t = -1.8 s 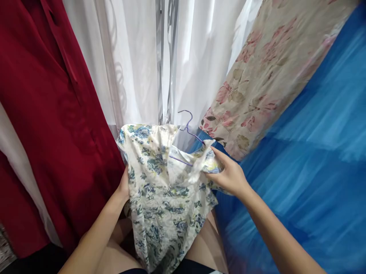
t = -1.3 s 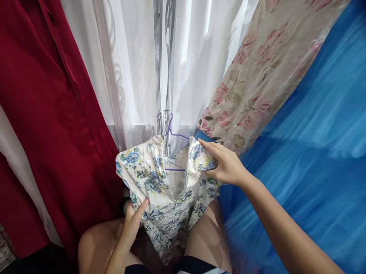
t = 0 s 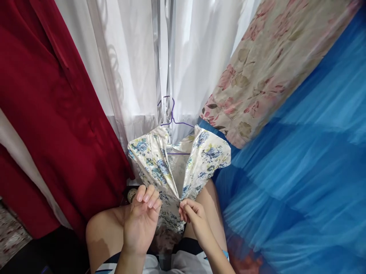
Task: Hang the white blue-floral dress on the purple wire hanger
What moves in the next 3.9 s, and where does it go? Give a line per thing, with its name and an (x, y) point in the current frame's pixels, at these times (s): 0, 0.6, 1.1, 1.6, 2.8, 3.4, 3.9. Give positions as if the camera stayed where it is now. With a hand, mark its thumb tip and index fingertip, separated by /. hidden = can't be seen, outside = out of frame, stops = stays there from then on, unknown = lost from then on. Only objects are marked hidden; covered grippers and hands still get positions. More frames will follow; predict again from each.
white blue-floral dress: (173, 180) (171, 177) (174, 175) (169, 172) (174, 168) (195, 184) (184, 211)
left hand: (146, 201)/(141, 202) (162, 203)/(151, 200) (174, 207)/(176, 200) (177, 207)/(180, 212) (123, 146)/(123, 148) (188, 187)/(192, 190) (176, 196)/(180, 185)
right hand: (181, 202)/(180, 214) (180, 202)/(180, 215) (175, 203)/(174, 214) (179, 155)/(176, 163) (178, 166)/(176, 174) (181, 203)/(181, 195) (184, 188)/(179, 189)

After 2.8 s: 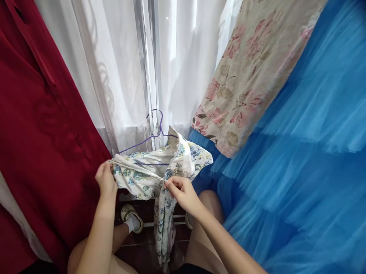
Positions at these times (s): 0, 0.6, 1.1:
white blue-floral dress: (164, 183) (186, 201) (174, 235)
left hand: (111, 161)/(112, 163) (177, 206)/(182, 209) (166, 217)/(170, 202)
right hand: (168, 181)/(166, 190) (172, 223)/(173, 214) (174, 207)/(169, 208)

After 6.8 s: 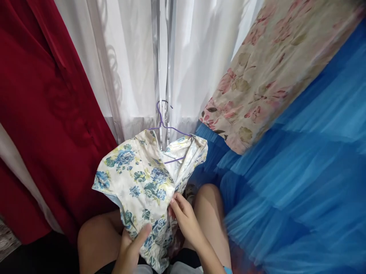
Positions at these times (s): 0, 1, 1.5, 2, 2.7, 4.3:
white blue-floral dress: (154, 194) (158, 181) (156, 185) (162, 181) (164, 220) (169, 192)
left hand: (154, 223)/(153, 206) (170, 211)/(168, 217) (157, 137)/(158, 141) (119, 156)/(119, 156) (164, 188)/(161, 174) (144, 206)/(139, 214)
right hand: (171, 202)/(171, 212) (163, 134)/(162, 140) (159, 148)/(161, 153) (163, 173)/(164, 177) (163, 200)/(164, 202) (182, 142)/(174, 135)

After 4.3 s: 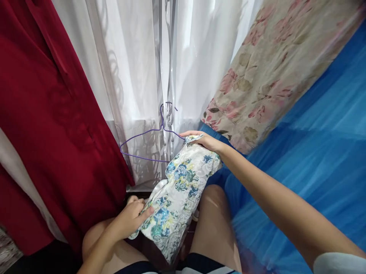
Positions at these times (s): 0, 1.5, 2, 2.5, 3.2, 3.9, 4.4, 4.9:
white blue-floral dress: (177, 194) (167, 186) (113, 219) (172, 192) (162, 189) (179, 185) (175, 180) (177, 198)
purple wire hanger: (162, 135) (141, 117) (141, 155) (177, 118) (179, 130) stops
left hand: (151, 209)/(147, 217) (136, 125)/(133, 134) (173, 141)/(176, 146) (143, 180)/(147, 172) (155, 218)/(151, 210) (174, 218)/(173, 210) (181, 224)/(184, 227) (173, 170)/(174, 158)
right hand: (188, 143)/(180, 135) (192, 141)/(176, 142) (179, 184)/(180, 148) (210, 157)/(204, 129) (167, 198)/(169, 209) (179, 212)/(178, 223) (186, 177)/(182, 184) (183, 151)/(180, 158)

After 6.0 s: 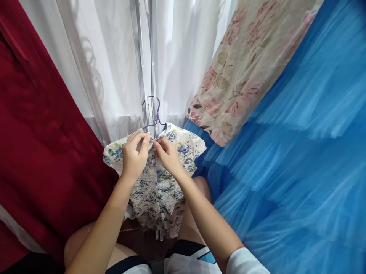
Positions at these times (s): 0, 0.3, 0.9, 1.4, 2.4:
white blue-floral dress: (157, 177) (155, 175) (171, 185) (188, 175) (165, 209)
left hand: (150, 139)/(152, 140) (130, 129)/(133, 130) (151, 166)/(151, 169) (185, 187)/(189, 194) (128, 199)/(128, 205)
right hand: (156, 143)/(156, 149) (159, 154)/(164, 162) (185, 174)/(188, 183) (176, 196)/(177, 195) (185, 176)/(180, 178)

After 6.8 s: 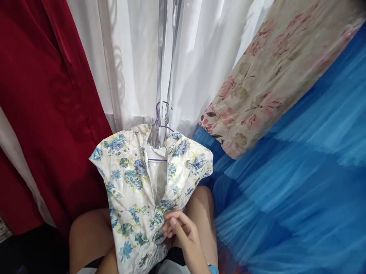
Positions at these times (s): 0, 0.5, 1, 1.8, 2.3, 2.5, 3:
white blue-floral dress: (148, 194) (148, 180) (153, 177) (154, 178) (150, 173) (151, 174) (148, 176)
right hand: (172, 220)/(165, 223) (156, 198)/(160, 209) (152, 195)/(150, 206) (155, 145)/(155, 154) (154, 153)/(154, 160) (152, 144)/(152, 151) (156, 143)/(154, 151)

